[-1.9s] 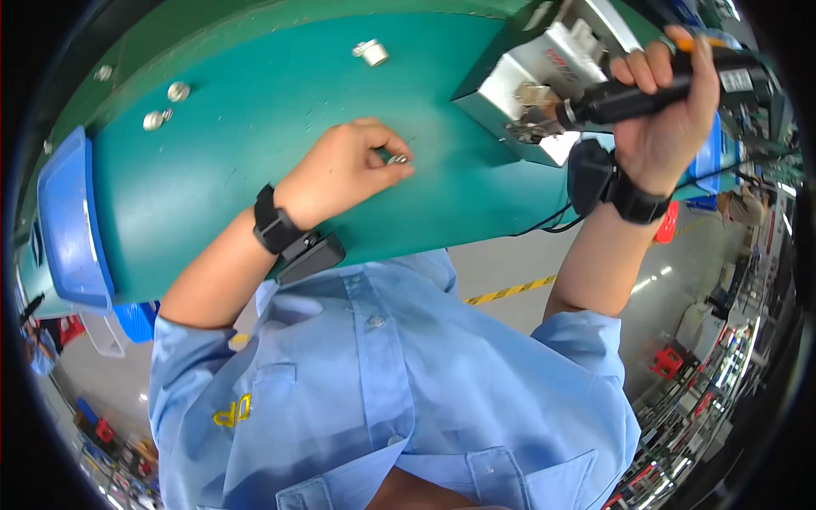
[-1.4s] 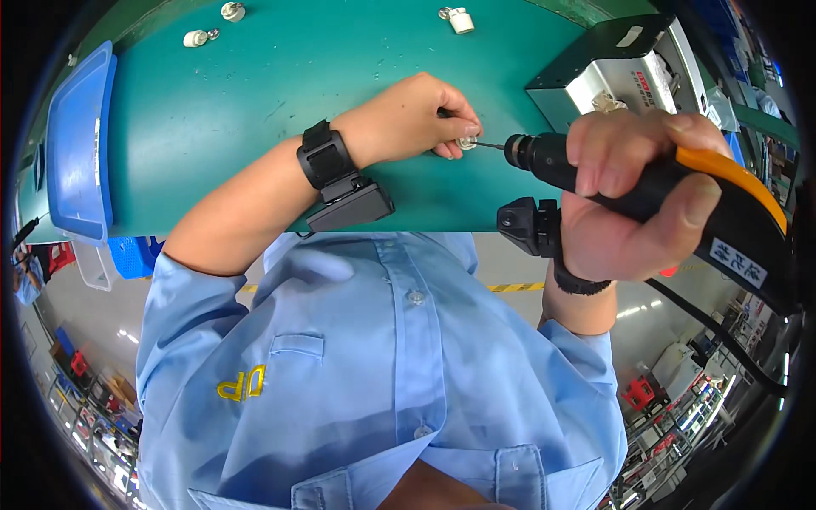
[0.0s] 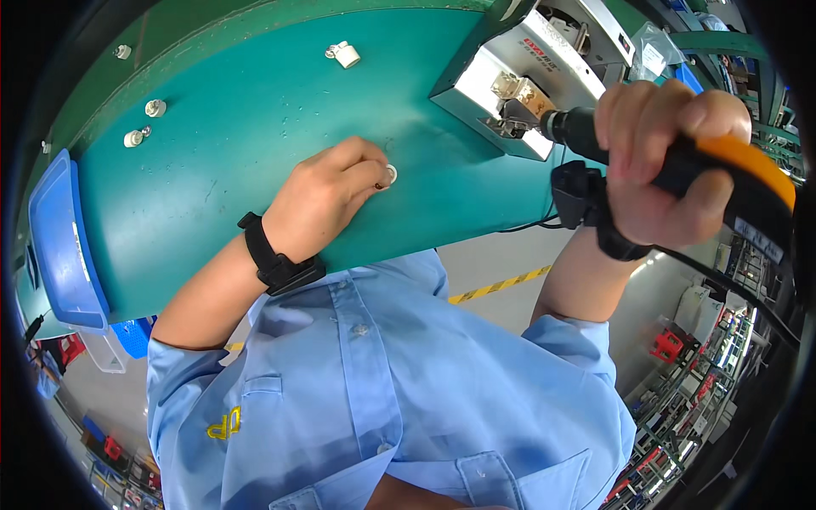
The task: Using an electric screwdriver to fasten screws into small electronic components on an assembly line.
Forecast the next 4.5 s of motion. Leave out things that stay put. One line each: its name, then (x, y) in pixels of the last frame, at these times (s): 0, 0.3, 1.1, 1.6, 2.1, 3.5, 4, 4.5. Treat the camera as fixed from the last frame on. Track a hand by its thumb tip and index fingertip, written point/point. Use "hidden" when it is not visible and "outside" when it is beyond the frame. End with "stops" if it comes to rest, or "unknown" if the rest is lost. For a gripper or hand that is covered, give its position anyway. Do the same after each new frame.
black and orange electric screwdriver: (676, 163) (659, 74) (502, 201) (694, 233) (700, 258) (568, 150) (505, 146) (689, 181)
small white and metal component: (388, 175) (387, 175) (394, 174) (358, 61) outside hidden hidden hidden
small white and metal component: hidden hidden hidden outside outside (386, 161) (392, 161) (394, 161)
left hand: (375, 186)/(382, 179) (372, 186)/(377, 181) (385, 186)/(381, 178) (358, 68)/(359, 50) outside (395, 173)/(396, 150) stops
right hand: (742, 203)/(699, 122) (728, 74)/(682, 35) (515, 190)/(467, 92) (751, 341)/(770, 225) (749, 337)/(763, 247) (692, 197)/(577, 58) (476, 119)/(450, 63) (773, 251)/(755, 150)

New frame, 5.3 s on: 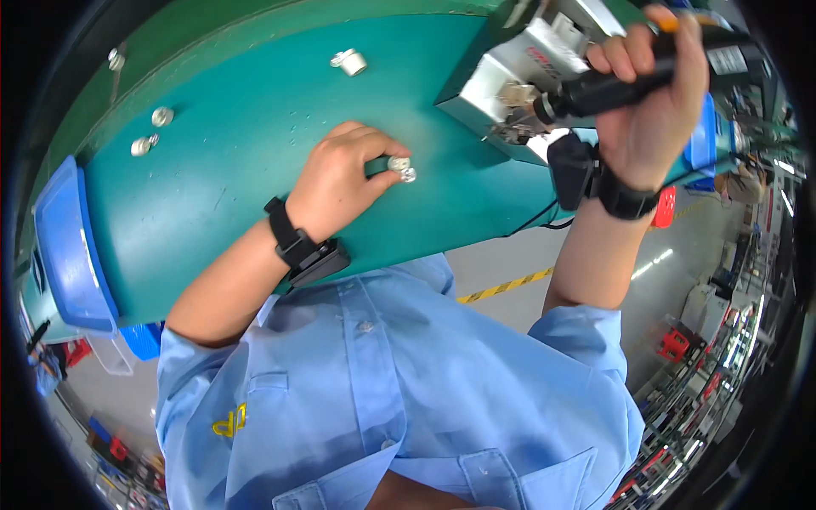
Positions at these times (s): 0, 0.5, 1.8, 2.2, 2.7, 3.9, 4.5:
black and orange electric screwdriver: (644, 76) (550, 153) (701, 203) (695, 171) (614, 166) (678, 203) (679, 105)
small white and metal component: hidden hidden (419, 72) (384, 170) (413, 161) (410, 165) (397, 168)
left hand: (398, 172)/(403, 154) (402, 175)/(409, 155) (430, 63)/(441, 42) (387, 178)/(401, 159) (405, 176)/(405, 153) (405, 177)/(407, 159) (399, 178)/(400, 160)
right hand: (728, 71)/(668, 21) (592, 149)/(513, 68) (763, 287)/(764, 191) (751, 200)/(702, 122) (733, 195)/(665, 74) (761, 274)/(743, 169) (750, 129)/(688, 56)

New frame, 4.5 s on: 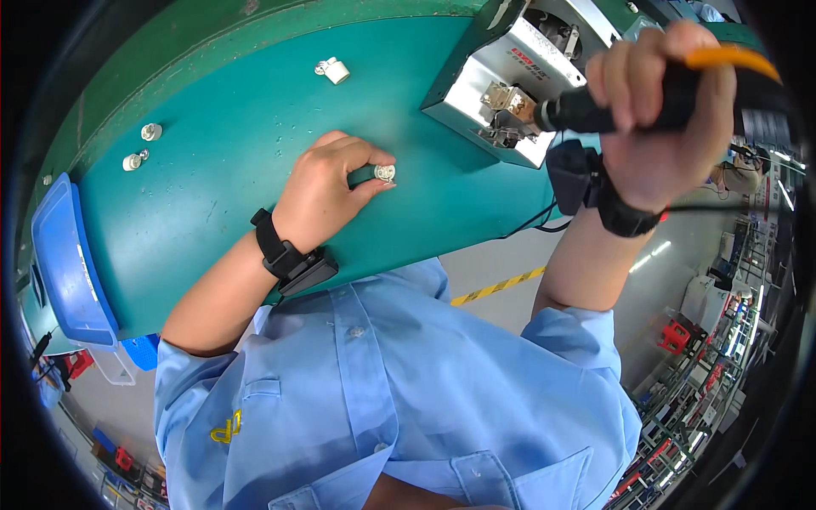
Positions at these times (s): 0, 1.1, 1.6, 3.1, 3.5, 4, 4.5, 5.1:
black and orange electric screwdriver: (663, 102) (497, 142) (686, 223) (531, 172) (471, 171) (648, 203) (677, 171) (599, 130)
small white and metal component: (385, 173) (391, 170) outside hidden hidden hidden hidden hidden
left hand: (385, 185)/(386, 167) (385, 174)/(389, 157) outside (390, 184)/(394, 163) (392, 184)/(397, 166) (393, 184)/(393, 165) stops
right hand: (739, 123)/(672, 51) (517, 211)/(486, 85) (738, 297)/(738, 202) (650, 209)/(521, 81) (462, 156)/(426, 72) (747, 278)/(716, 149) (741, 226)/(693, 123) (677, 103)/(594, 45)

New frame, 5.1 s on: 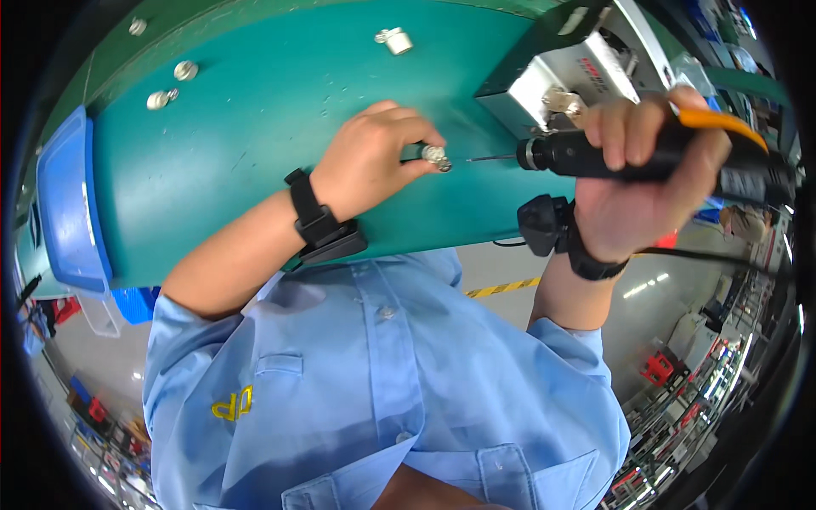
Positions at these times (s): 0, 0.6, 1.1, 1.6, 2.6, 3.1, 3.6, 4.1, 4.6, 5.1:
black and orange electric screwdriver: (657, 153) (618, 189) (643, 207) (602, 195) (709, 244) (726, 222) (722, 149) (635, 188) (611, 174) (635, 214)
small white and metal component: (435, 156) (442, 158) (441, 163) (444, 160) outside hidden hidden hidden hidden hidden
small white and metal component: (136, 25) hidden hidden hidden hidden (440, 130) (446, 161) (443, 156) (436, 156) hidden
left hand: (431, 166)/(433, 145) (434, 170)/(438, 151) (436, 175)/(443, 163) (435, 171)/(428, 162) outside (421, 143)/(426, 119) (432, 178)/(438, 155) (442, 169)/(445, 148) (445, 173)/(449, 150) (452, 180)/(458, 164)
right hand: (724, 144)/(664, 78) (707, 253)/(638, 103) (741, 295)/(714, 155) (661, 237)/(600, 117) (753, 288)/(752, 206) (765, 254)/(765, 193) (763, 157)/(736, 120) (713, 215)/(664, 128) (663, 176)/(600, 86) (745, 298)/(724, 181)

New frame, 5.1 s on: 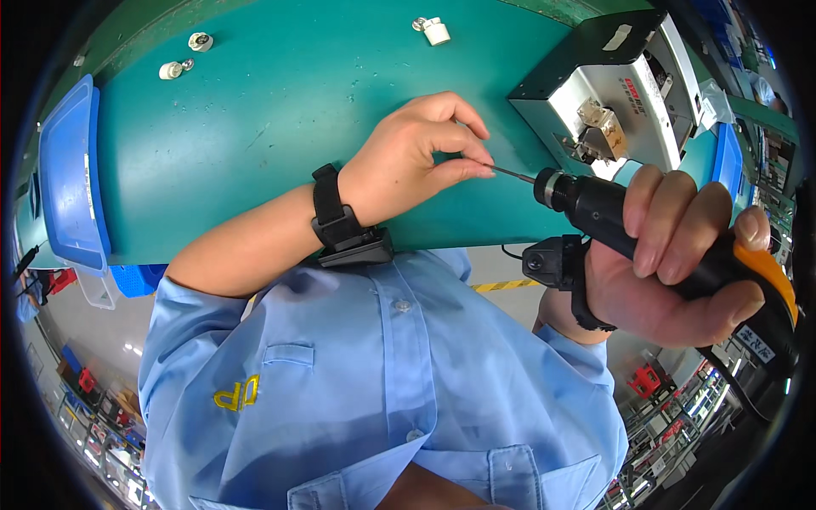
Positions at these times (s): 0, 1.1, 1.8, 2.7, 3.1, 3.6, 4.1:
black and orange electric screwdriver: (669, 245) (640, 208) hidden (723, 178) (676, 207) (650, 206) (721, 289)
small white and metal component: hidden (479, 157) (473, 154) (470, 156) (472, 152) (476, 156) (454, 23)
left hand: (477, 177)/(486, 162) (475, 168)/(482, 149) (470, 176)/(494, 144) (459, 166)/(456, 161) (465, 162)/(455, 149) (467, 166)/(458, 153) (453, 36)/(455, 15)
right hand: (751, 335)/(753, 233) (644, 202)/(620, 125) unknown

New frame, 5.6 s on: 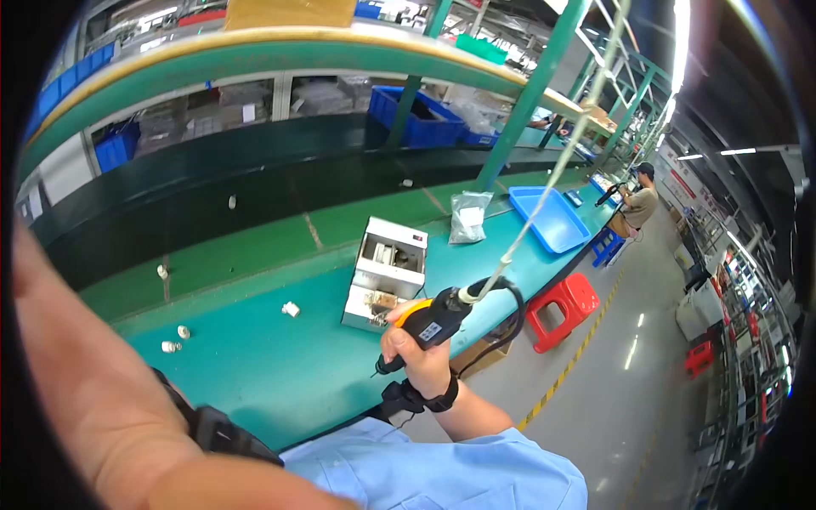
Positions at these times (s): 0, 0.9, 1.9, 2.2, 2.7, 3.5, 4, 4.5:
black and orange electric screwdriver: (425, 328) (436, 278) (462, 286) (439, 282) (403, 250) (355, 314) (355, 313) (409, 308)
small white and metal component: (162, 272) (162, 272) (253, 285) (330, 359) (333, 362) (331, 359) (330, 358) (325, 353)
right hand: (390, 336)/(398, 319) (396, 307)/(397, 291) (460, 280)/(451, 260) (438, 269)/(434, 254) (397, 249)/(384, 252) (338, 313)/(341, 300) (325, 324)/(332, 308) (464, 305)/(404, 256)

